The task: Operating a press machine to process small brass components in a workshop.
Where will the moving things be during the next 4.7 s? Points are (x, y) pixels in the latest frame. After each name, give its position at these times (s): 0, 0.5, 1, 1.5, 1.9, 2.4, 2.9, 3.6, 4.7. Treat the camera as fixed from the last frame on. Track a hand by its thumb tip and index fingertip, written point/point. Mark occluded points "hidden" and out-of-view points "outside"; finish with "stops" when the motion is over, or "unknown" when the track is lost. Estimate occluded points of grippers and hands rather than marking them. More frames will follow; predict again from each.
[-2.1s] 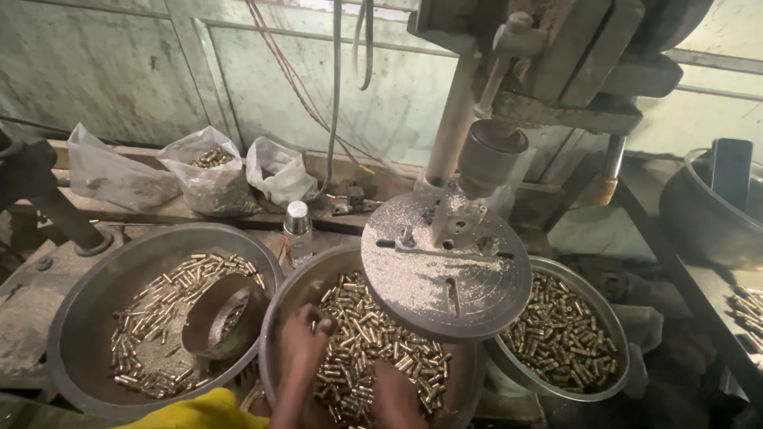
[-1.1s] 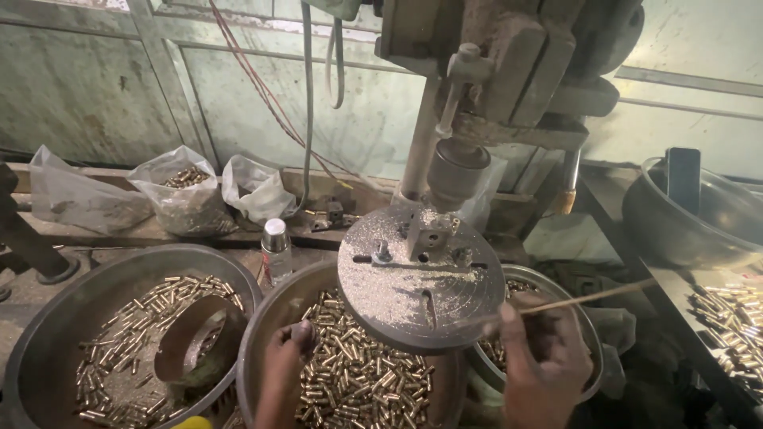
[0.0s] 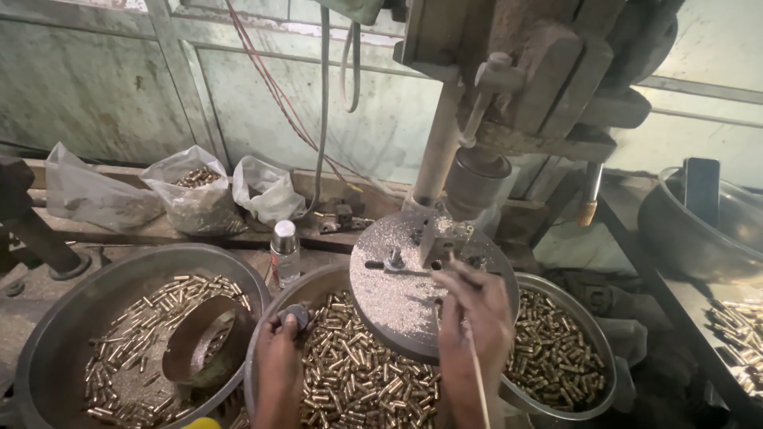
round metal holder disc: (294, 318) (295, 318) (292, 318) (278, 315) (254, 322) (276, 315) (278, 317) (286, 316) (303, 300)
thin long stick: (473, 352) (472, 346) (465, 344) (532, 342) hidden hidden hidden hidden hidden
left hand: (289, 316)/(291, 310) (289, 318)/(291, 312) (287, 318)/(288, 310) (276, 311)/(274, 304) (252, 313)/(247, 310) (280, 316)/(274, 302) (282, 318)/(276, 302) (288, 318)/(285, 302) (302, 298)/(299, 286)
right hand: (445, 292)/(437, 278) (444, 295)/(430, 282) (445, 293)/(432, 274) (450, 312)/(445, 296) (354, 423)/(352, 405) outside/(425, 403) (540, 371)/(559, 339) (514, 374)/(523, 339) (505, 338)/(509, 322)

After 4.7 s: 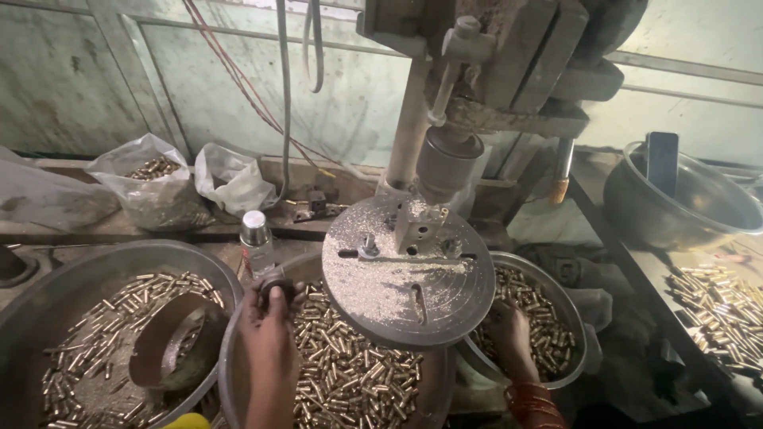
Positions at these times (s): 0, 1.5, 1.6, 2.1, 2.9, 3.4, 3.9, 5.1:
round metal holder disc: (277, 292) (397, 337) (397, 335) (408, 266) (423, 244) (421, 237) (420, 246) (392, 264)
small brass pin: hidden (428, 336) (428, 334) (424, 240) (424, 231) (422, 223) (422, 229) hidden
left hand: (276, 291)/(273, 279) (396, 341)/(406, 319) (397, 341)/(407, 318) (404, 267)/(419, 242) (420, 253)/(404, 184) (418, 245)/(399, 179) (405, 256)/(398, 202) (390, 275)/(400, 260)
right hand: (483, 317)/(485, 301) (444, 336)/(424, 318) (442, 338)/(422, 321) (449, 309)/(442, 290) (528, 177)/(573, 141) (507, 115)/(508, 103) (523, 174)/(516, 164) (456, 274)/(460, 257)

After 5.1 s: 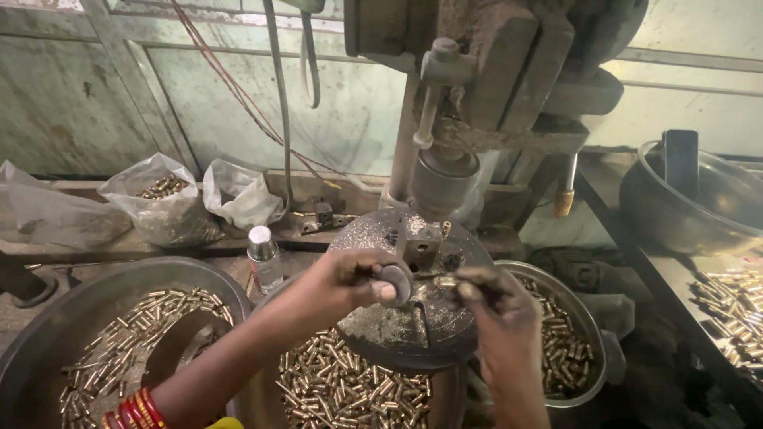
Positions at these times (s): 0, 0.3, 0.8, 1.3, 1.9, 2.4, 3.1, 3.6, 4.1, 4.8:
round metal holder disc: (396, 284) (398, 283) (403, 278) (430, 274) (426, 270) (422, 261) (435, 270) (403, 285) (411, 291) (432, 267)
small brass pin: (445, 282) (424, 282) (417, 258) (428, 257) (425, 254) (420, 244) hidden hidden hidden hidden
small brass pin: hidden hidden hidden hidden hidden hidden hidden (520, 279) (435, 286) hidden
left hand: (394, 296)/(404, 279) (396, 293)/(407, 272) (396, 288)/(408, 266) (420, 280)/(391, 222) (423, 279)/(409, 210) (417, 271)/(406, 213) (434, 278)/(439, 253) (404, 298)/(409, 276) (411, 301)/(413, 284) (422, 272)/(425, 252)
right hand: (464, 290)/(467, 272) (441, 282)/(441, 272) (455, 284)/(453, 264) (463, 295)/(458, 280) (523, 133)/(533, 118) (511, 130)/(512, 125) (483, 297)/(474, 301) (519, 288)/(526, 277) (446, 280)/(444, 270) (473, 281)/(466, 272)

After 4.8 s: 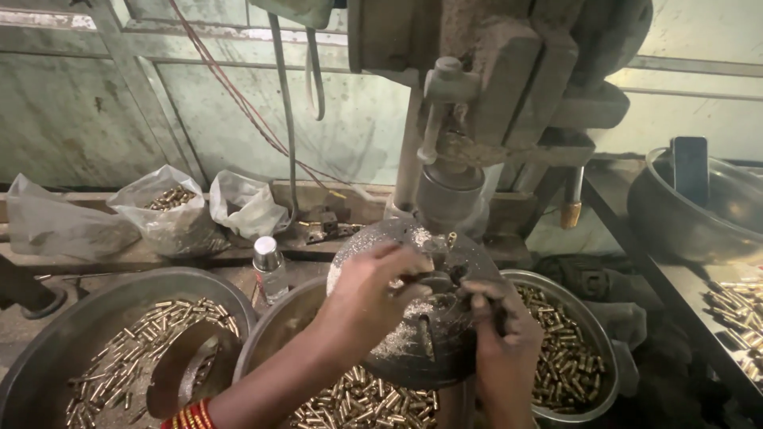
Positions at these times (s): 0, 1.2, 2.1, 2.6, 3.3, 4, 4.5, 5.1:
round metal holder disc: (434, 284) (431, 286) (408, 296) (412, 302) (416, 305) (431, 282) stops
press lever with orange tip: (572, 200) (572, 200) (572, 200) (572, 200) (572, 200) (572, 200) (574, 179) hidden
small brass pin: hidden hidden hidden (447, 297) (430, 286) (428, 264) stops
left hand: (424, 288)/(426, 268) (415, 296)/(407, 227) (410, 311)/(418, 285) (410, 313)/(425, 289) (412, 319)/(412, 302) (418, 290)/(392, 228) (423, 286)/(404, 218) (433, 295)/(413, 230)
right hand: (475, 297)/(468, 287) (523, 165)/(527, 151) (510, 320)/(508, 310) (471, 295)/(468, 287) (452, 293)/(452, 277) (463, 302)/(460, 287) (536, 174)/(552, 154) (523, 139)/(532, 119)

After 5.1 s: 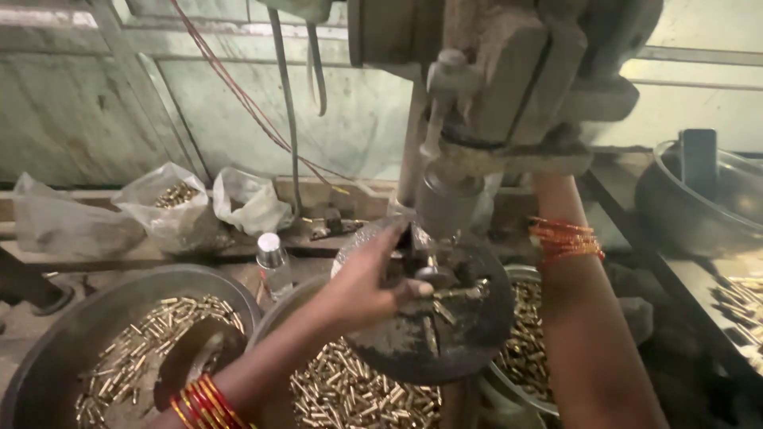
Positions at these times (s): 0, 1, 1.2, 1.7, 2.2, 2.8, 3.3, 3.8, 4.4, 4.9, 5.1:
round metal holder disc: (434, 279) (425, 300) (404, 300) (414, 295) (419, 308) (432, 285) (427, 279) (432, 274) (431, 277) (434, 279) (423, 303)
small brass pin: hidden hidden (526, 284) (469, 288) (444, 301) (434, 280) (425, 263) (429, 259) (428, 262) hidden hidden
left hand: (432, 295)/(412, 229) (424, 313)/(440, 291) (405, 317)/(408, 290) (416, 307)/(417, 287) (419, 318)/(422, 297) (424, 296)/(428, 276) (418, 289)/(398, 213) (410, 280)/(409, 210) (411, 283)/(398, 227) (425, 291)/(436, 269) (428, 308)/(437, 292)
right hand: (524, 130)/(534, 109) (507, 301)/(505, 296) (529, 286)/(522, 273) (471, 295)/(478, 269) (449, 305)/(445, 294) (466, 302)/(459, 291) (532, 183)/(565, 147) (520, 128)/(527, 102) (522, 278)/(522, 265) (494, 311)/(492, 310) (494, 314)/(494, 308)

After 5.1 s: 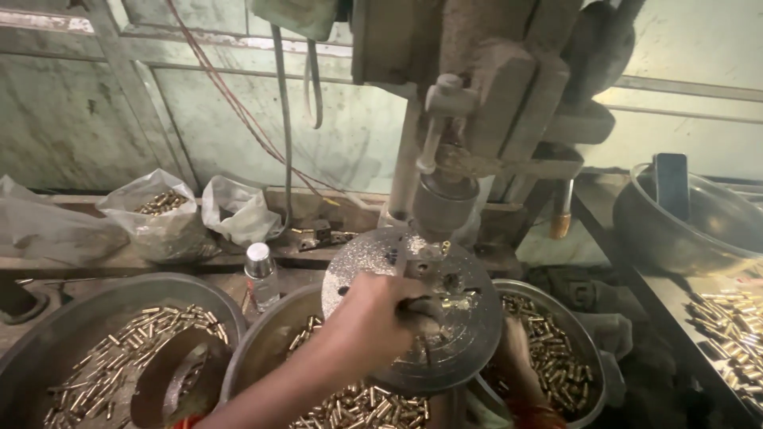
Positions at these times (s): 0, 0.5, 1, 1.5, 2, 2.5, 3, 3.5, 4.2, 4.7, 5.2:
round metal holder disc: (420, 310) (418, 292) (415, 299) (416, 293) (424, 282) (427, 286) (426, 289) (429, 286) (387, 296) (406, 292) (408, 292)
press lever with orange tip: (563, 212) (563, 212) (563, 212) (563, 212) (563, 212) (563, 202) (563, 193) (562, 205) stops
small brass pin: hidden (516, 275) (440, 291) (416, 270) (423, 267) (427, 270) (425, 273) hidden hidden hidden hidden
small brass pin: hidden hidden hidden hidden hidden hidden hidden hidden (525, 291) (433, 288) (451, 294)
left hand: (425, 314)/(434, 299) (416, 307)/(425, 290) (414, 306)/(415, 287) (405, 300)/(410, 281) (414, 287)/(386, 222) (420, 296)/(409, 230) (410, 300)/(401, 237) (425, 293)/(433, 267) (390, 308)/(394, 291) (402, 293)/(420, 279) (401, 296)/(413, 291)
right hand: (482, 324)/(482, 318) (526, 289)/(529, 276) (450, 293)/(448, 282) (458, 290)/(456, 275) (529, 251)/(559, 232) (522, 146)/(525, 129) (532, 177)/(539, 164) (481, 327)/(483, 326) (521, 299)/(521, 287) (445, 294)/(449, 277) (456, 302)/(455, 285)

